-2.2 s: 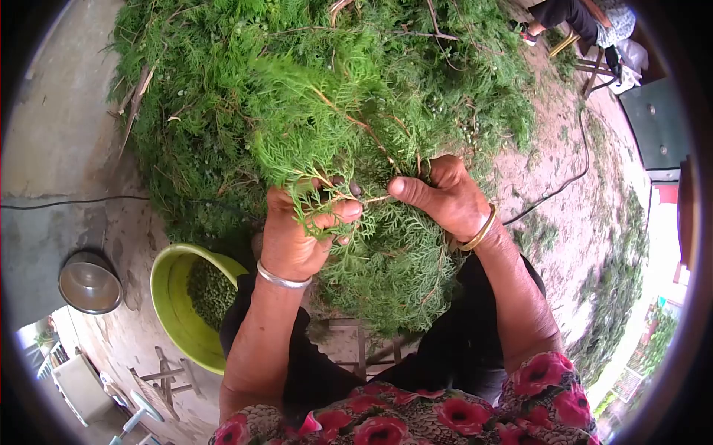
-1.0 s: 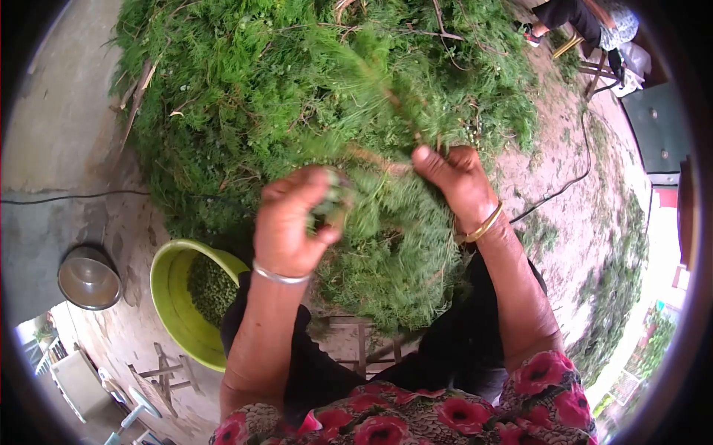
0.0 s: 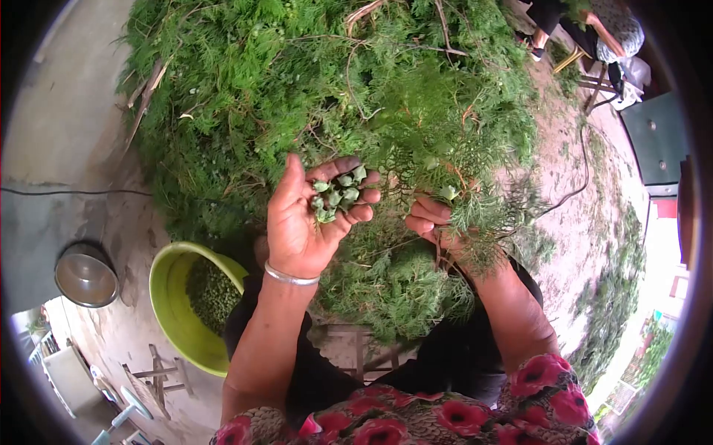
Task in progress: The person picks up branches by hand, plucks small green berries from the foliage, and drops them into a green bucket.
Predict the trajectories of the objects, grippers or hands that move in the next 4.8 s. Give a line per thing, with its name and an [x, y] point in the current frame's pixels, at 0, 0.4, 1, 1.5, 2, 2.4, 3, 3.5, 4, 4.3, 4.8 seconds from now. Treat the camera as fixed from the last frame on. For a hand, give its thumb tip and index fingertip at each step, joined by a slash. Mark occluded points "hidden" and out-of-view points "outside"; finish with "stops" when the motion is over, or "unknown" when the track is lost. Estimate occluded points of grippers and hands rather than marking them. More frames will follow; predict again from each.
green cypress branch: [440, 150] [458, 148] [471, 159] [439, 144] [438, 149] [430, 146] [441, 170] [417, 171] [447, 169] [456, 181] [462, 192]
handful of green berries: [338, 192] [252, 215] hidden hidden hidden hidden hidden hidden hidden hidden hidden
handful of green berries: hidden hidden hidden hidden [323, 193] [345, 190] [388, 185] [210, 161] [403, 234] hidden hidden
left hand: [291, 155]/[353, 162] [236, 199]/[246, 187] [212, 250]/[207, 241] [416, 199]/[407, 188] [315, 168]/[333, 164] [460, 239]/[464, 191] [404, 192]/[399, 173] [200, 153]/[231, 133] [442, 236]/[438, 214] [419, 211]/[418, 203] [156, 283]/[153, 278]
right hand: [461, 179]/[450, 188] [483, 173]/[462, 191] [481, 188]/[475, 214] [460, 187]/[443, 205] [460, 196]/[446, 212] [449, 199]/[416, 218] [459, 222]/[421, 224] [456, 208]/[436, 234] [448, 195]/[424, 209] [442, 205]/[415, 202] [487, 208]/[450, 196]

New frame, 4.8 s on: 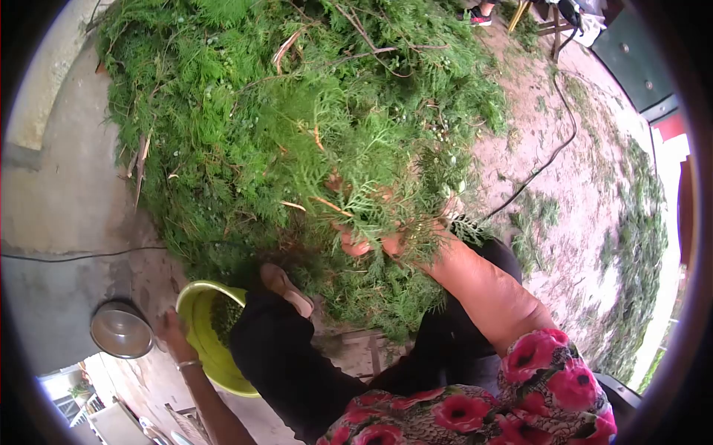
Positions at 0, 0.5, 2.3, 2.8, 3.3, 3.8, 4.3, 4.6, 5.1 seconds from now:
green cypress branch: [351, 178] [358, 181] [365, 164] [352, 166] [374, 167] [433, 229] [349, 227] [345, 321] hidden
handful of green berries: hidden hidden hidden hidden [386, 221] [275, 247] [179, 267] hidden hidden
left hand: [171, 311]/[169, 308] [230, 265]/[228, 249] [271, 249]/[308, 238] [398, 257]/[392, 254] [387, 226]/[382, 210] [423, 207]/[419, 199] [161, 252]/[162, 227] [170, 347]/[170, 345] [216, 282]/[209, 270]
right hand: [380, 185]/[344, 185] [325, 184]/[343, 193] [368, 168]/[342, 165] [357, 173]/[368, 171] [373, 164]/[344, 163] [384, 194]/[368, 198] [369, 190]/[375, 188] [402, 317]/[406, 298] [399, 211]/[405, 194]

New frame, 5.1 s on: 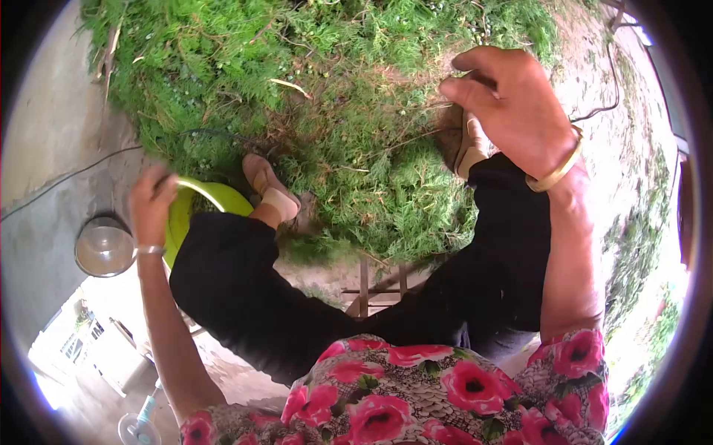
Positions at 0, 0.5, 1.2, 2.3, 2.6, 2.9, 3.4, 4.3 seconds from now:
left hand: [174, 182]/[168, 168] [376, 212]/[370, 181] [353, 166]/[349, 166] [347, 139]/[341, 138] [366, 123]/[367, 124] [402, 137]/[401, 136] [393, 118]/[389, 117] [401, 132]/[400, 130]
right hand: [451, 93]/[461, 73] [450, 142]/[461, 102] [397, 126]/[422, 83] [421, 140]/[449, 94] [430, 147]/[459, 105] [449, 127]/[452, 72] [445, 158]/[451, 102] [424, 138]/[446, 97]

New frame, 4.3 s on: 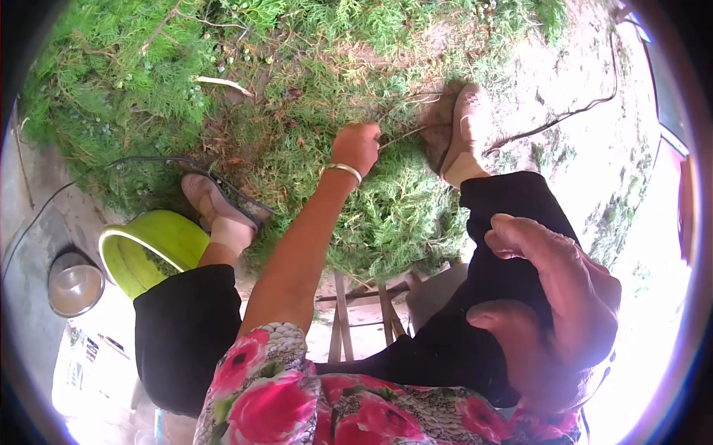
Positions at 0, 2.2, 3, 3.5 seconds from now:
small heap of cypress sprigs: [392, 220] [379, 223] [383, 196] [422, 209]
left hand: [377, 136]/[375, 132] [296, 200]/[251, 205] [340, 187]/[302, 153] [399, 220]/[396, 187]
right hand: [463, 317]/[512, 217] [636, 324]/[649, 235] [469, 92]/[466, 96] [465, 97]/[462, 98]

